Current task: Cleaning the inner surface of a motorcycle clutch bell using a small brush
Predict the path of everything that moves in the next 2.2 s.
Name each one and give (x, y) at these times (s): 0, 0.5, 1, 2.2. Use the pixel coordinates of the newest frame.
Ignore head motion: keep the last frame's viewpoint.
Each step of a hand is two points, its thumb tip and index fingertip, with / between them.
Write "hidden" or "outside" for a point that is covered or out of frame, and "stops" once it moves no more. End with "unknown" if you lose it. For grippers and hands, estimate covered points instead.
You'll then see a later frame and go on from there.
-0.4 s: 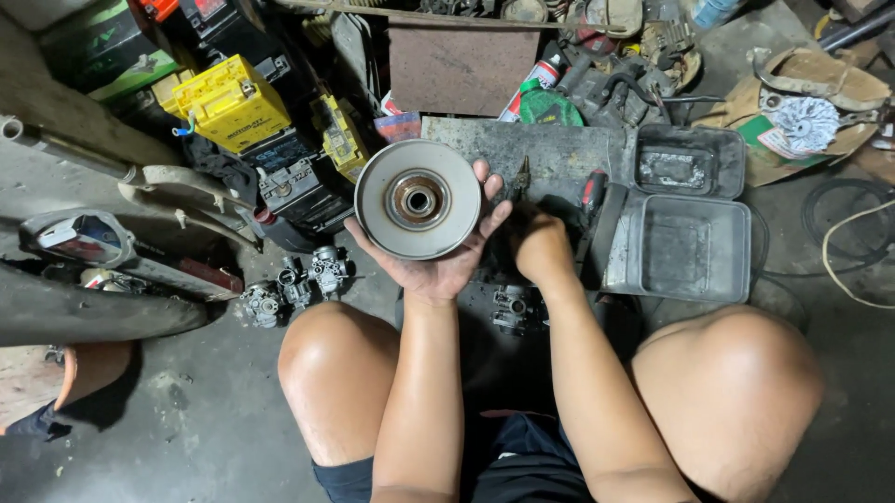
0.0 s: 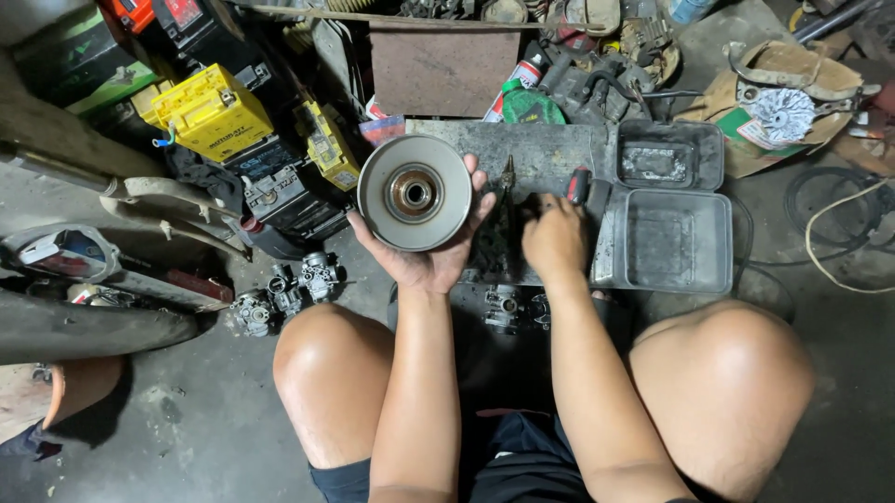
round metal clutch bell: (414, 193) (432, 188) (480, 190) (552, 208)
dark green scouring pad: (526, 221) (533, 225) (591, 184) (587, 231)
left hand: (345, 210)/(433, 153) (365, 200)/(441, 153) (415, 193)/(481, 157) (524, 223)/(525, 167)
right hand: (533, 221)/(545, 198) (544, 229)/(551, 213) (616, 192)/(624, 170) (574, 227)/(579, 207)

